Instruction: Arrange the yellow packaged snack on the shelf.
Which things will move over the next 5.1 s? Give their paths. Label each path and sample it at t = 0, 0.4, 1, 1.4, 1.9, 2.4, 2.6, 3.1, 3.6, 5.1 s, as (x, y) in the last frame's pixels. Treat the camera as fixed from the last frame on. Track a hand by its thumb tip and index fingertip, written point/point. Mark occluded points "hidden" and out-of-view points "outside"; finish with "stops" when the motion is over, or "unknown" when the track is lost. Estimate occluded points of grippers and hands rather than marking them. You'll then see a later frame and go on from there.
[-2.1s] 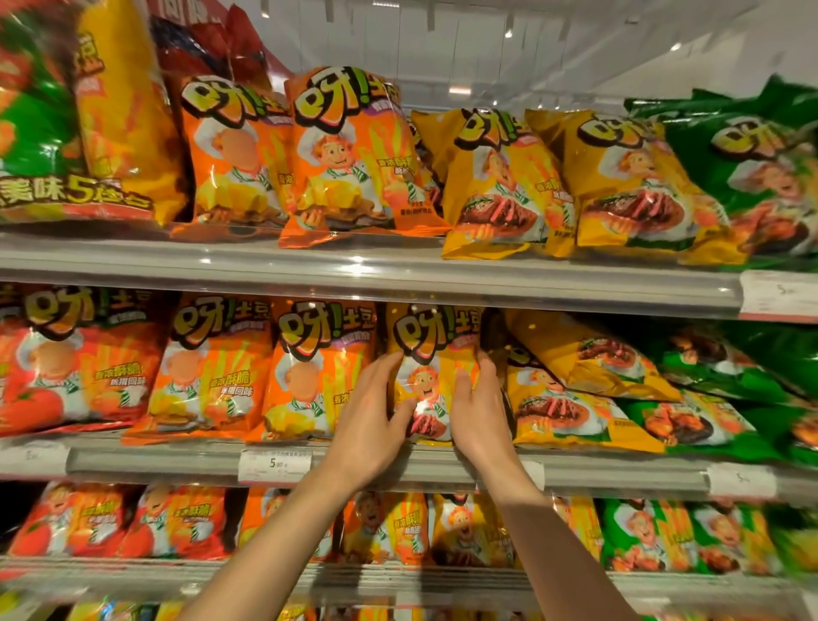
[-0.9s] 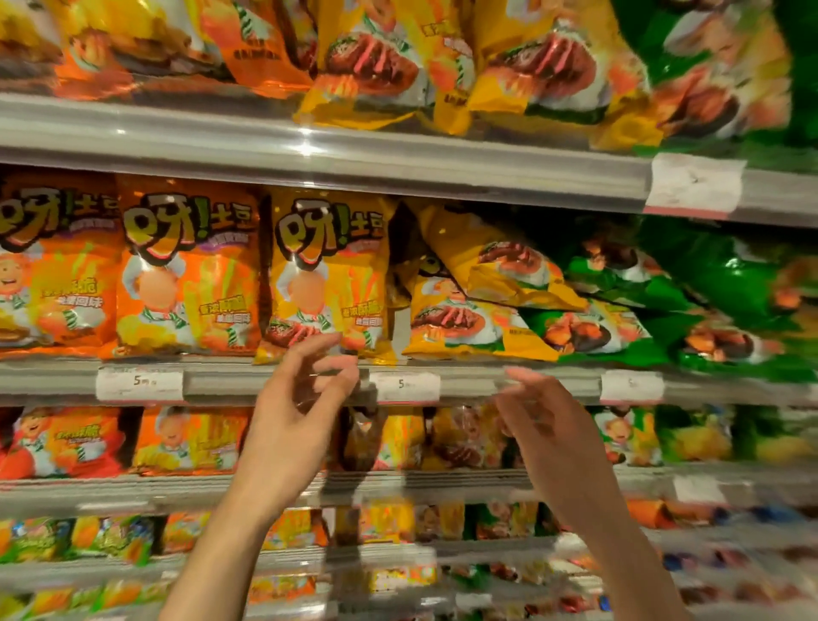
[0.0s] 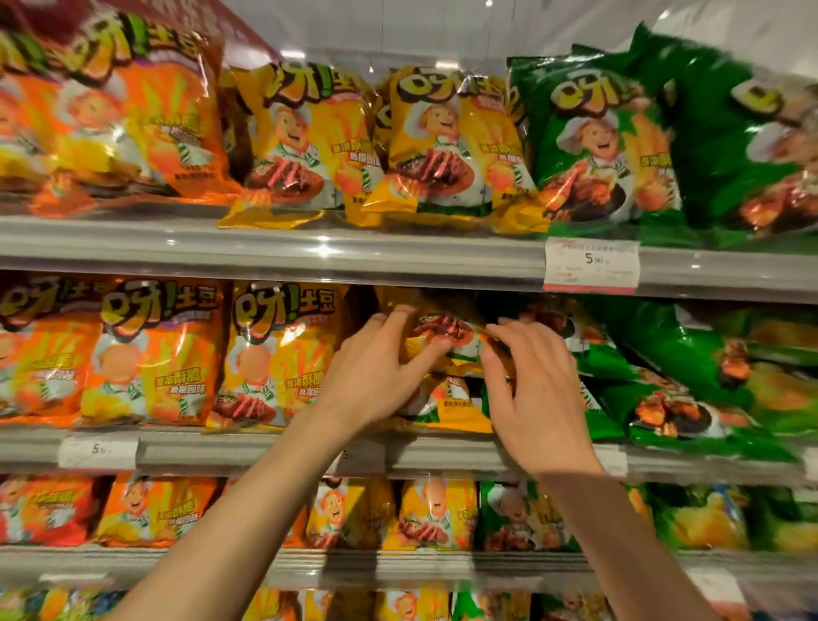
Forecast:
yellow snack bag: (445, 333) (417, 343) (412, 364) (347, 375) (264, 382) (257, 381) (254, 382) (267, 381) (275, 382) (384, 357)
yellow snack bag: (445, 403) (445, 403) (426, 391) (413, 383) (399, 373) (404, 367) (393, 350) (399, 345) (401, 338) hidden
left hand: (452, 339)/(416, 305) (375, 353)/(373, 322) (364, 336)/(347, 313) (311, 327)/(283, 301) (238, 360)/(207, 305) (223, 357)/(192, 307) (220, 355)/(190, 303) (240, 357)/(210, 306) (248, 364)/(221, 308) (293, 376)/(276, 323)
right hand: (491, 351)/(491, 330) (489, 335)/(500, 325) (446, 343)/(477, 324) (374, 364)/(400, 330) (373, 348)/(433, 331) (392, 347)/(441, 321) (382, 334)/(429, 304) (360, 364)/(417, 354) (387, 341)/(427, 338) (350, 363)/(418, 317)

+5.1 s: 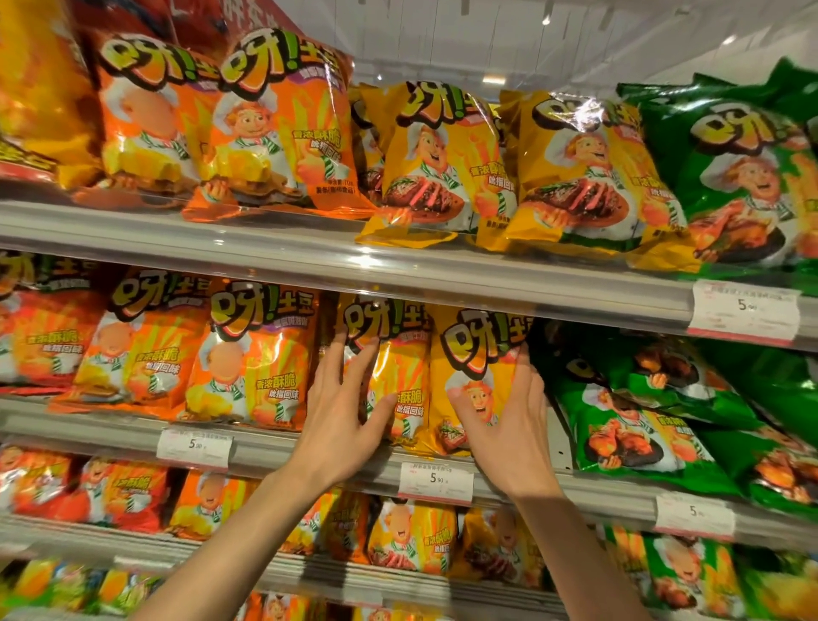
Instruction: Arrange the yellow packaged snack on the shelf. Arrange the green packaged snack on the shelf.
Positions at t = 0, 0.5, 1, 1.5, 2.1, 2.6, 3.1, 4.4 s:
green snack bag with chef: (677, 375) (677, 375) (677, 375) (677, 375) (677, 380) (673, 427) (646, 435) (520, 422)
green snack bag with chef: (639, 435) (639, 435) (639, 435) (639, 435) (639, 435) hidden hidden (620, 388)
left hand: (394, 393)/(376, 337) (364, 416)/(359, 380) (498, 507)/(491, 477) (685, 437)/(629, 399) (685, 370)/(617, 338) (651, 452)/(607, 398) (654, 391)/(567, 354) (510, 385)/(444, 343)
right hand: (454, 387)/(518, 344) (506, 465)/(544, 420) (665, 555)/(661, 536) outside/(807, 499) (794, 418)/(782, 387) (741, 403)/(739, 381) (694, 424)/(711, 384) (623, 385)/(660, 374)

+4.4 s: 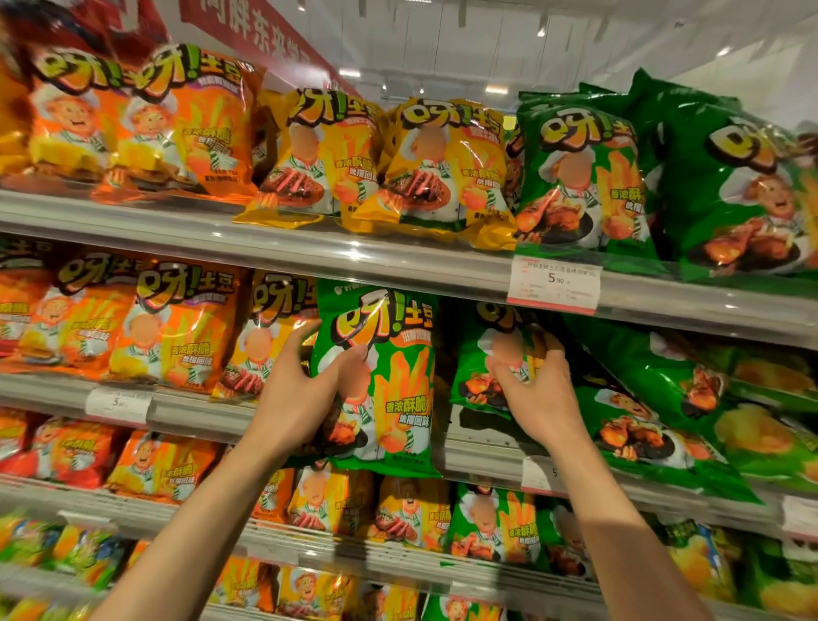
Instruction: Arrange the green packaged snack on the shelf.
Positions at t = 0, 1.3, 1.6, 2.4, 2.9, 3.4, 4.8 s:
green snack bag with chef: (376, 379) (452, 389) (491, 372) stops
left hand: (360, 345)/(322, 313) (442, 361)/(398, 323) (488, 343)/(440, 303) (494, 380)/(467, 329) (436, 408)/(432, 374) (444, 456)/(443, 427) (701, 372)/(604, 333)
right hand: (491, 357)/(538, 351) (512, 352)/(515, 349) (531, 346)/(538, 343) (539, 364)/(546, 350) (512, 426)/(526, 392) (597, 518)/(594, 492) (774, 410)/(781, 378)

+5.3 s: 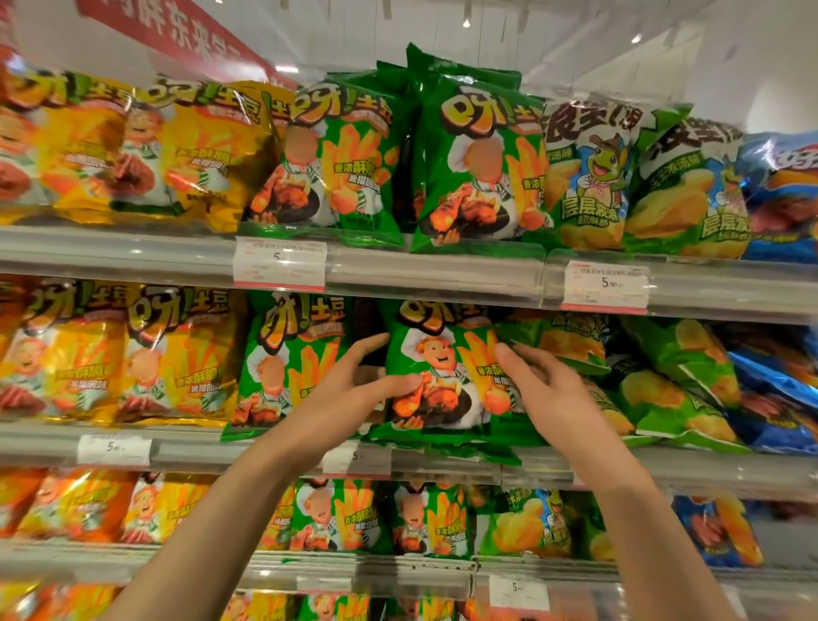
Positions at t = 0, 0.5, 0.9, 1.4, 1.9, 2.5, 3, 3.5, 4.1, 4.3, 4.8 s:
green snack bag with chef: (447, 374) (390, 405) (282, 397) (275, 393) (276, 395) (310, 400) (412, 364) (416, 359) (417, 365) (412, 366) (408, 364)
green snack bag with chef: (447, 447) (433, 420) (422, 400) (425, 381) (410, 356) (426, 348) hidden hidden hidden hidden hidden
left hand: (417, 376)/(395, 333) (361, 366)/(339, 318) (255, 381)/(224, 322) (237, 376)/(212, 320) (237, 383)/(212, 325) (283, 392)/(253, 335) (393, 346)/(362, 316) (395, 346)/(363, 315) (333, 385)/(329, 356) (297, 360)/(276, 319) (308, 363)/(284, 320)
right hand: (499, 344)/(510, 341) (422, 400)/(451, 364) (398, 363)/(463, 345) (398, 374)/(449, 335) (384, 363)/(434, 318) (417, 353)/(446, 340) (435, 345)/(445, 337) (448, 339)/(458, 319) (421, 355)/(466, 314) (387, 361)/(453, 313) (386, 361)/(450, 318)

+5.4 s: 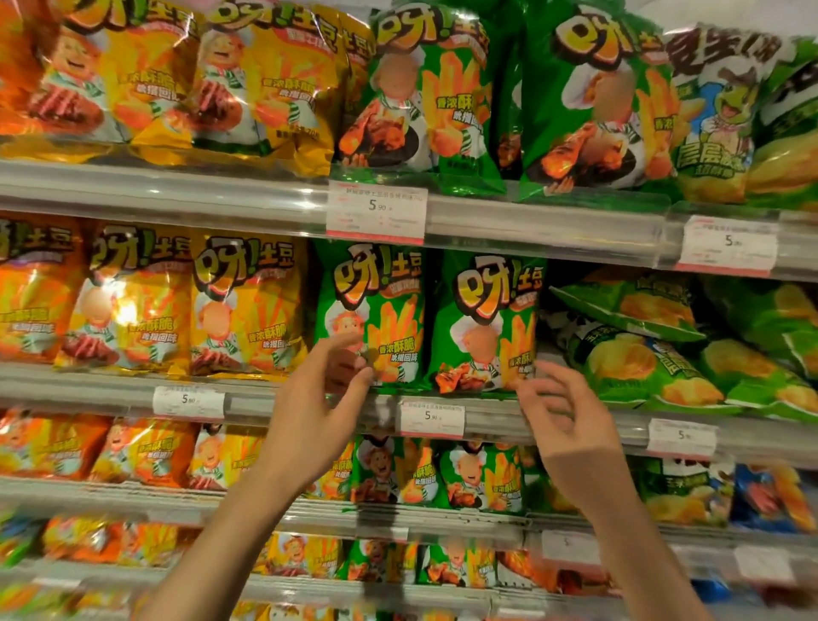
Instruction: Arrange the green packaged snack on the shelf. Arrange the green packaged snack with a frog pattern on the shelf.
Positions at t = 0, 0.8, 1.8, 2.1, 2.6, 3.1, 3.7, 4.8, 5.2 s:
green frog snack bag: (633, 303) (633, 303) (641, 303) (681, 320) (677, 351) (664, 375) (558, 365) (561, 361) (595, 365)
green frog snack bag: (639, 368) (639, 368) (639, 368) (639, 368) hidden hidden (615, 357) (585, 317) (609, 318)
left hand: (369, 371)/(364, 338) (562, 412)/(560, 399) (590, 321)/(586, 318) (608, 299)/(581, 309) (640, 338)/(618, 320) (656, 331)/(603, 308) (553, 324)/(489, 284) (534, 320)/(490, 288) (580, 334)/(511, 296)
right hand: (519, 393)/(528, 366) (738, 447)/(722, 428) (661, 324)/(672, 281) (703, 353)/(707, 297) (736, 310)/(724, 300) (709, 361)/(711, 320) (597, 343)/(641, 321) (575, 338)/(627, 300) (623, 314)/(628, 301)

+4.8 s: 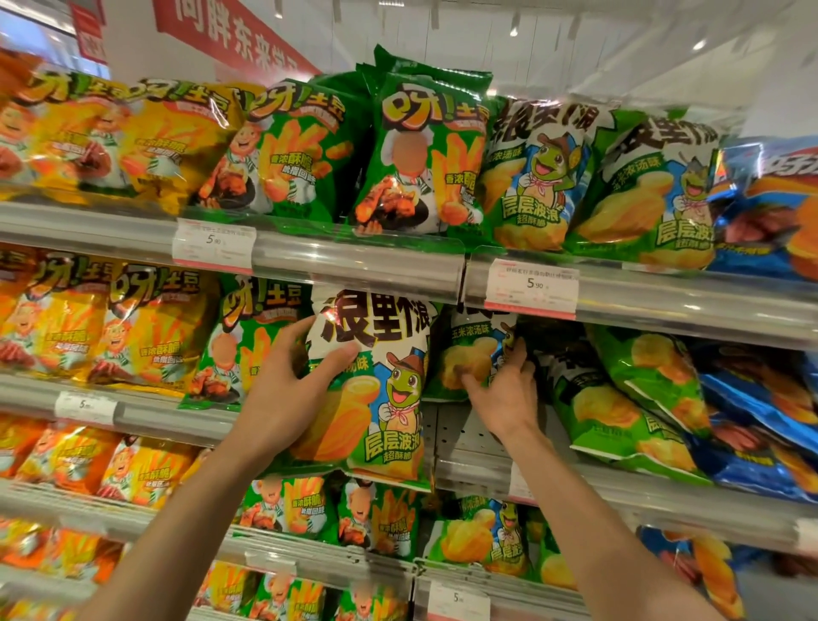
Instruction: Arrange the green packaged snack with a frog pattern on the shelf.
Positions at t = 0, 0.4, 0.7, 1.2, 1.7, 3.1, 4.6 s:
green frog snack bag: (367, 384) (401, 391) (466, 383) (483, 368) (487, 370) (487, 357) (487, 357)
green frog snack bag: (652, 374) (652, 374) (652, 374) (652, 374) (652, 374) (652, 374) (548, 421)
left hand: (351, 345)/(326, 315) (391, 361)/(357, 324) (463, 343)/(420, 317) (469, 364)/(442, 318) (464, 381)/(436, 329) (673, 353)/(600, 330) (559, 374)/(503, 336)
right hand: (460, 374)/(519, 340) (490, 351)/(510, 340) (492, 365)/(504, 354) (517, 355)/(534, 336) (503, 376)/(523, 347) (744, 420)/(730, 412) (628, 418)/(619, 400)

